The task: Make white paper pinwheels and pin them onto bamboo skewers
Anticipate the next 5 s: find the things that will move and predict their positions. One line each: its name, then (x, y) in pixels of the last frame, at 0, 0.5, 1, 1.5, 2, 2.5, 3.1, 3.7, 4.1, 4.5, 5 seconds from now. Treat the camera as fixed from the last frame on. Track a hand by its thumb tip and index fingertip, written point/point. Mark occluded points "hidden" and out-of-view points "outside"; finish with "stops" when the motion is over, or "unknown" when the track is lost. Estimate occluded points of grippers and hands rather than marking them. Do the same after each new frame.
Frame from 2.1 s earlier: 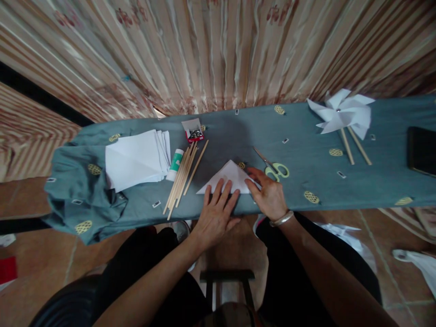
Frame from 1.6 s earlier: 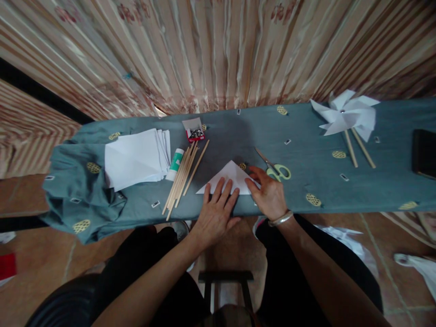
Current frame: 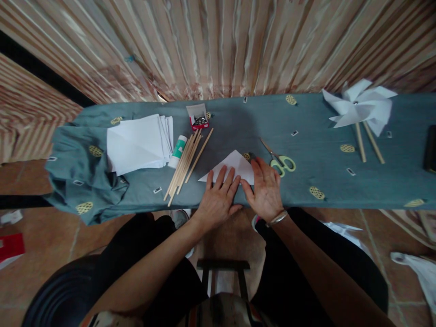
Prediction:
white square paper sheet: (234, 168) (235, 171) (234, 171) (233, 169) (255, 154) (246, 174) (234, 181) (226, 183) (225, 182) stops
left hand: (243, 206)/(239, 178) (220, 204)/(215, 176) (209, 206)/(203, 182) (214, 198)/(208, 171) (222, 194)/(223, 170) (227, 194)/(237, 184) (212, 190)/(220, 185) (209, 195)/(210, 196) (205, 194)/(204, 185) (229, 217)/(234, 193) (229, 219)/(231, 193)
right hand: (243, 179)/(250, 160) (266, 181)/(272, 162) (278, 181)/(273, 164) (240, 179)/(249, 164) (262, 170)/(259, 169) (236, 200)/(232, 193) (255, 194)/(245, 183) (245, 191)/(254, 200) (242, 184)/(246, 185) (240, 182)/(244, 180) (240, 181)/(243, 180)

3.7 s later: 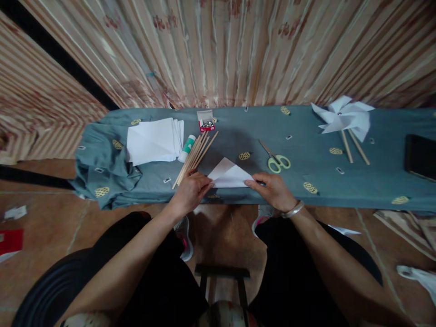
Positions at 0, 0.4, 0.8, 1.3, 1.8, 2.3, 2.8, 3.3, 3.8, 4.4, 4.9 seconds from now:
left hand: (213, 184)/(213, 187) (210, 183)/(209, 176) (230, 207)/(235, 184) (230, 209)/(233, 184) (230, 208)/(232, 183) (230, 210)/(231, 184) (223, 209)/(227, 186) (200, 212)/(201, 190) (199, 214)/(200, 191) (197, 214)/(199, 192) (198, 194)/(193, 172)
right hand: (245, 181)/(253, 191) (242, 176)/(246, 179) (241, 175)/(244, 174) (241, 175)/(244, 175) (241, 175)/(243, 175) (237, 176)/(241, 165) (240, 181)/(242, 166) (267, 181)/(264, 164) (247, 180)/(247, 174) (247, 181)/(246, 175) (247, 178)/(248, 177)

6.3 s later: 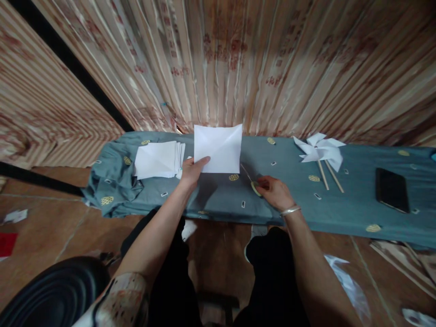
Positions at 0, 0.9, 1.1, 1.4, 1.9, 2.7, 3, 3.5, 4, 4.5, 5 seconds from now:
white square paper sheet: (218, 149) (202, 157) (196, 150) (191, 145) (208, 152) (206, 152) (204, 153) stops
green-handled scissors: (253, 183) (234, 183) (229, 184) (227, 187) (227, 190) (223, 188) stops
left hand: (212, 158)/(209, 158) (186, 157)/(184, 157) (181, 156)/(179, 159) (181, 154)/(178, 156) (194, 160)/(191, 161) (191, 161)/(188, 162) stops
right hand: (256, 187)/(256, 182) (237, 186)/(232, 184) (231, 189)/(227, 186) (227, 193)/(223, 187) (227, 197)/(222, 190) (223, 195)/(219, 188) (221, 196)/(218, 189) stops

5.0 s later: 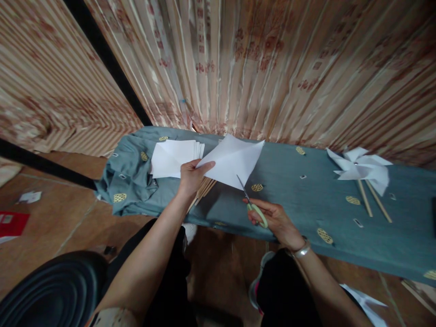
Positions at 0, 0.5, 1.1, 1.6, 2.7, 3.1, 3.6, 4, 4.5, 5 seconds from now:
white square paper sheet: (232, 161) (235, 161) (240, 165) (241, 166) (245, 170) (245, 170) (245, 171) (245, 170) (236, 163) (253, 192)
green-handled scissors: (249, 201) (250, 201) (252, 200) (252, 199) (254, 200) (254, 200) (254, 201) (253, 203) (293, 193) (299, 187)
left hand: (218, 164)/(213, 166) (220, 165)/(215, 167) (224, 168)/(219, 169) (225, 169)/(220, 170) (230, 173)/(224, 172) (229, 173)/(225, 171) (230, 174)/(225, 174) (228, 172)/(223, 172) (222, 170)/(217, 170) (237, 189)/(232, 185)
right hand: (249, 213)/(243, 201) (250, 213)/(244, 202) (250, 212)/(245, 201) (250, 211)/(245, 202) (250, 209)/(250, 210) (251, 209)/(250, 211) (250, 209)/(249, 209) (248, 214)/(246, 210) (284, 202)/(280, 197) (282, 196)/(286, 186)

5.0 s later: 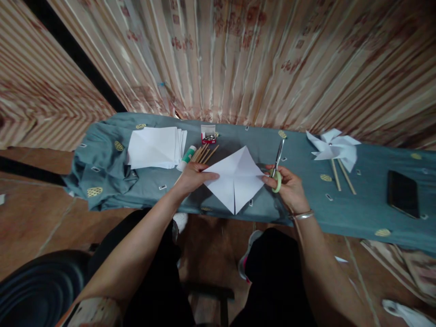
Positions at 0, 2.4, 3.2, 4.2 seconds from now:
white square paper sheet: (235, 177) (222, 137) hidden (222, 138)
green-handled scissors: (277, 169) (238, 186) stops
left hand: (219, 175)/(215, 171) (222, 159)/(219, 155) unknown
right hand: (261, 178)/(266, 169) (231, 192)/(230, 196) (230, 194)/(228, 195) (227, 194)/(227, 193)

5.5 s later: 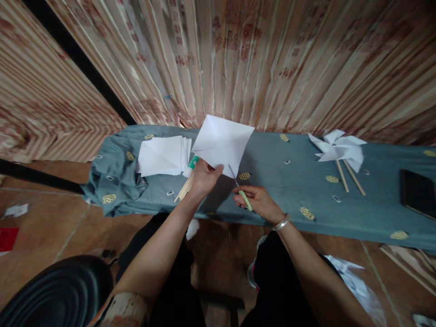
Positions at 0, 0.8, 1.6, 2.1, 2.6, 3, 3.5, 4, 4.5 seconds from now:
white square paper sheet: (223, 144) hidden (228, 149) (229, 148) (233, 150) (233, 150) (236, 152) stops

